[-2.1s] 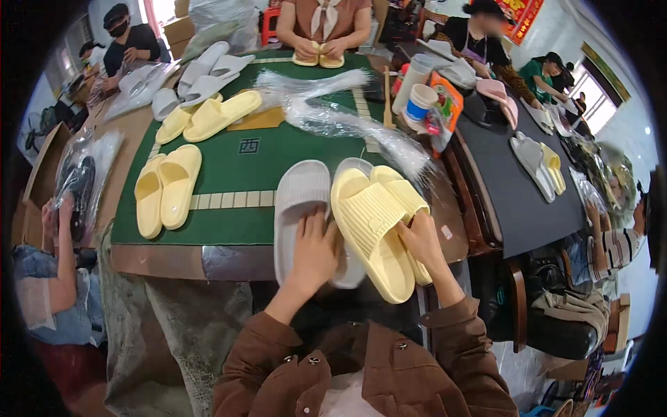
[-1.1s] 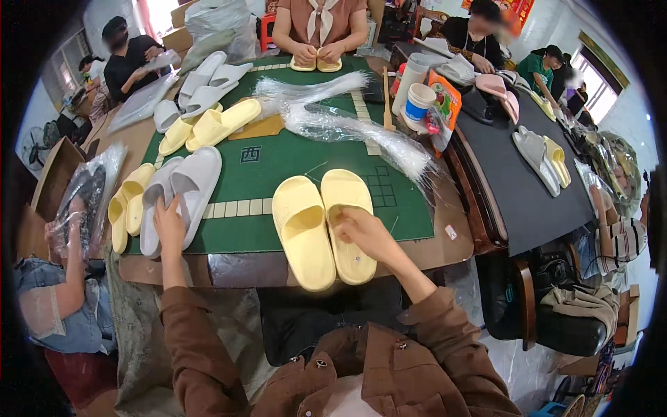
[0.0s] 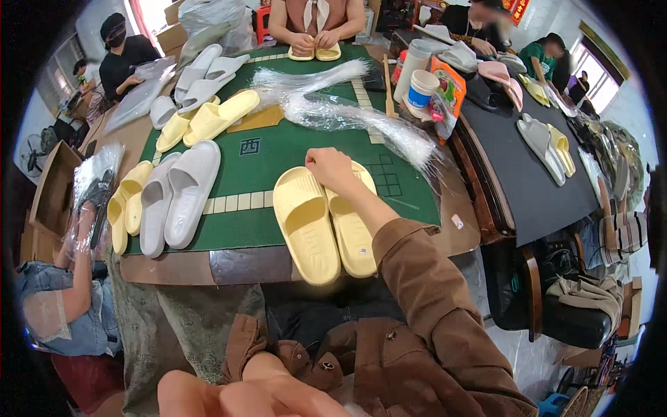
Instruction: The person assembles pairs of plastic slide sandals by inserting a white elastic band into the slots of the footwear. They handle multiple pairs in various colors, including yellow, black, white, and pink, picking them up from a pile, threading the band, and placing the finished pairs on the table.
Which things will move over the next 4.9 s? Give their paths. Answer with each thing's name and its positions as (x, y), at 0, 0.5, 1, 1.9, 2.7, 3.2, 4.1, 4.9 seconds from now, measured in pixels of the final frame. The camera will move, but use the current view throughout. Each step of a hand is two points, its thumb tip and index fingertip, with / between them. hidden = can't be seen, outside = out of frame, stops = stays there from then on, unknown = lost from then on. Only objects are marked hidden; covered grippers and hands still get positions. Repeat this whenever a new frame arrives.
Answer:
thin white plastic band: (310, 158) (327, 147) (317, 153) (300, 151) (308, 149) (302, 149) (314, 149) (328, 156)
left hand: outside outside (290, 149)/(293, 137) (299, 150)/(301, 151) (307, 156)/(306, 156) (302, 152)/(303, 153) (314, 158)/(314, 159) (326, 162)/(328, 163)
right hand: (310, 163)/(309, 162) (319, 158)/(318, 155) (310, 154)/(321, 145) (310, 159)/(313, 155) (316, 154)/(317, 153) (311, 158)/(312, 157) (320, 150)/(322, 149) (331, 147)/(332, 145)

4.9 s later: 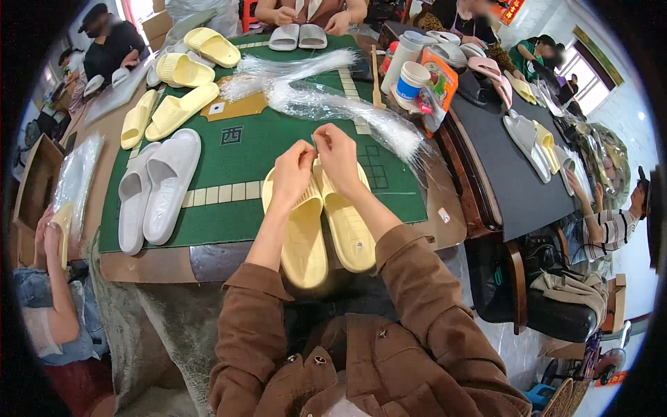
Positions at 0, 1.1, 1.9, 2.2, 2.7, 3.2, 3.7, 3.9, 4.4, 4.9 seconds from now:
pair of yellow slide sandals: (320, 220) (332, 218) (274, 202) (248, 194) (217, 183) (165, 193) stops
pair of gray slide sandals: (526, 143) (526, 143) (507, 133) (506, 134) (505, 161) (409, 197) (324, 214) (326, 213) stops
left hand: (310, 151)/(312, 153) (337, 194)/(330, 175) (257, 196)/(272, 170) (230, 193)/(246, 168) (204, 175)/(215, 153) (156, 186)/(159, 161) (273, 182)/(275, 164) (311, 191)/(310, 171) (328, 211)/(330, 190) (313, 259)/(320, 243)
right hand: (316, 136)/(318, 135) (472, 138)/(458, 135) (516, 145)/(521, 139) (512, 138)/(517, 129) (515, 157)/(518, 156) (423, 196)/(429, 182) (338, 206)/(334, 196) (363, 196)/(353, 186) (366, 180)/(349, 174) (420, 180)/(412, 171)

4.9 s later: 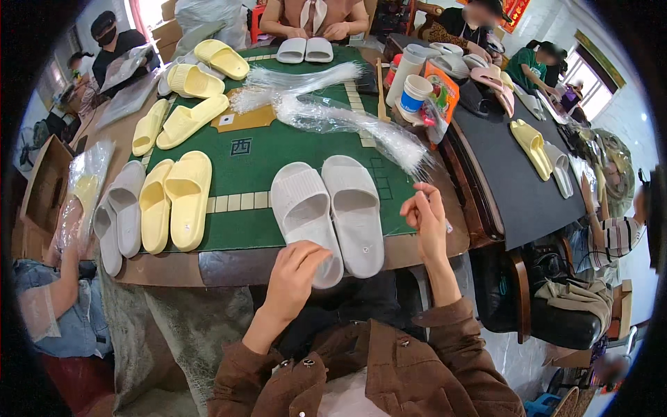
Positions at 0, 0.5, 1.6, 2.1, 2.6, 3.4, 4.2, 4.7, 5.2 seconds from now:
pair of gray slide sandals: (328, 218) (328, 218) (326, 218) (326, 219) (326, 218) (326, 218) (328, 222) (327, 227) (321, 230)
pair of yellow slide sandals: (530, 147) (530, 147) (530, 147) (530, 147) (530, 147) (530, 147) (530, 147) (506, 144) (504, 156)
left hand: (316, 267)/(323, 251) (298, 281)/(304, 266) (335, 228)/(312, 203) (342, 216)/(317, 199) (339, 209)/(317, 196) (339, 211)/(317, 198) (333, 216)/(316, 215) (329, 229)/(311, 234) (334, 233)/(312, 242)
right hand: (420, 191)/(412, 182) (382, 208)/(379, 189) (339, 209)/(338, 197) (336, 197)/(338, 198) (348, 212)/(343, 206) (356, 259)/(358, 249) (546, 190)/(541, 191) (520, 150)/(527, 144) (512, 148)/(516, 146)

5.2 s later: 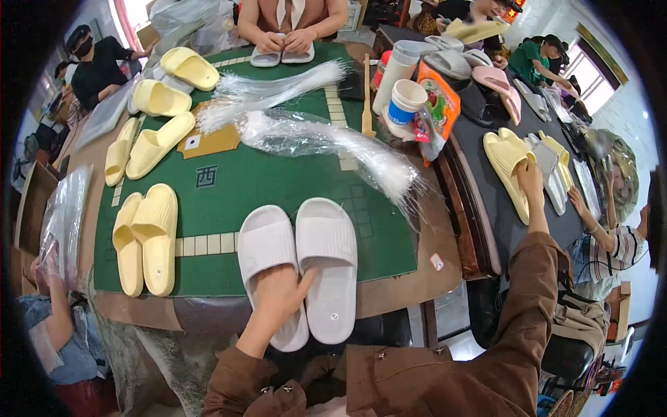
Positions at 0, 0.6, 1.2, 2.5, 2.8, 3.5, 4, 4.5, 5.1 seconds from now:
pair of gray slide sandals: (298, 271) (288, 260) (150, 235) (140, 246) stops
pair of yellow slide sandals: (512, 170) (376, 282) (308, 267) (305, 272) (305, 272) (307, 262) (310, 258) stops
left hand: (313, 272)/(291, 277) (294, 254)/(279, 253) (147, 224)/(138, 228) (308, 320)/(316, 310) (292, 318)/(294, 311) (315, 267)/(297, 251) (324, 263)/(300, 247) stops
right hand: (522, 162)/(526, 159) (405, 258)/(411, 234) (312, 251)/(324, 247) (338, 350)/(321, 343) (354, 336)/(343, 330) (337, 260)/(330, 249) (363, 238)/(348, 226) (302, 199)/(316, 195) (292, 189)/(291, 184)

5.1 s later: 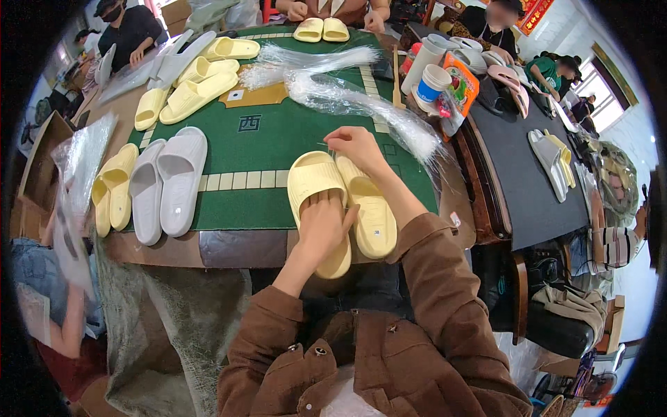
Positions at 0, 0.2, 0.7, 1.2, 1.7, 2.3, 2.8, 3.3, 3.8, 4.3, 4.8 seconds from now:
thin white plastic band: (322, 143) (336, 140) (336, 137) (334, 139) (339, 141) (341, 139) (341, 138) (345, 139) hidden hidden hidden
left hand: (356, 210)/(334, 193) (348, 222)/(337, 196) (335, 142)/(332, 139) (330, 141)/(330, 142) (332, 146)/(333, 144) (328, 147)/(329, 149) (331, 148)/(331, 147) (336, 153)/(336, 151) (335, 153)/(336, 150) (331, 157)/(332, 156) (327, 159)/(330, 160)
right hand: (331, 141)/(329, 139) (339, 134)/(336, 132) (342, 133)/(338, 129) (343, 133)/(338, 130) (346, 133)/(340, 132) (353, 128)/(348, 128) (348, 128)/(340, 129) (385, 108)/(375, 110) (553, 165)/(548, 161) (546, 188)/(547, 183) (544, 169)/(547, 171)

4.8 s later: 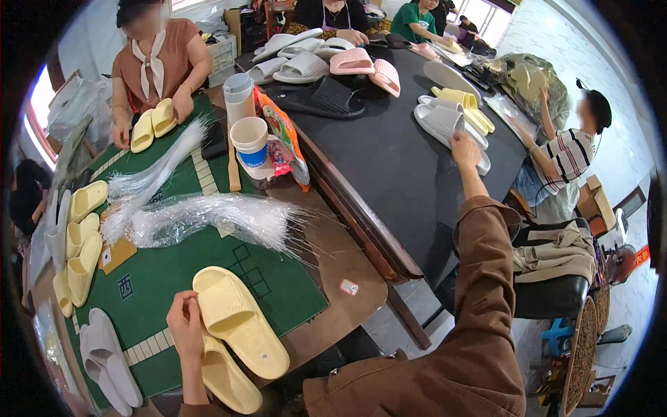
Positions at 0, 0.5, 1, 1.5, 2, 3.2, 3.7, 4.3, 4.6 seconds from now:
pair of yellow slide sandals: (232, 338) (235, 338) (231, 337) (232, 340) (220, 355) (120, 345) (108, 367) stops
pair of gray slide sandals: (451, 130) (410, 205) (419, 176) (423, 179) (419, 181) (226, 325) (227, 327) (209, 342) (192, 374)
left hand: (191, 299)/(195, 296) (194, 301)/(196, 296) (194, 297)/(195, 291) (197, 294)/(197, 288) (235, 369)/(228, 357) (133, 353)/(116, 333) (136, 367)/(122, 353) (170, 335)/(161, 313) (223, 378)/(196, 347)
right hand: (447, 138)/(453, 136) (416, 251)/(423, 245) (453, 169)/(453, 160) (444, 175)/(435, 168) (422, 173)/(429, 174) (215, 311)/(219, 312) (271, 264)/(261, 256) (251, 319)/(241, 297) (233, 366)/(213, 359)

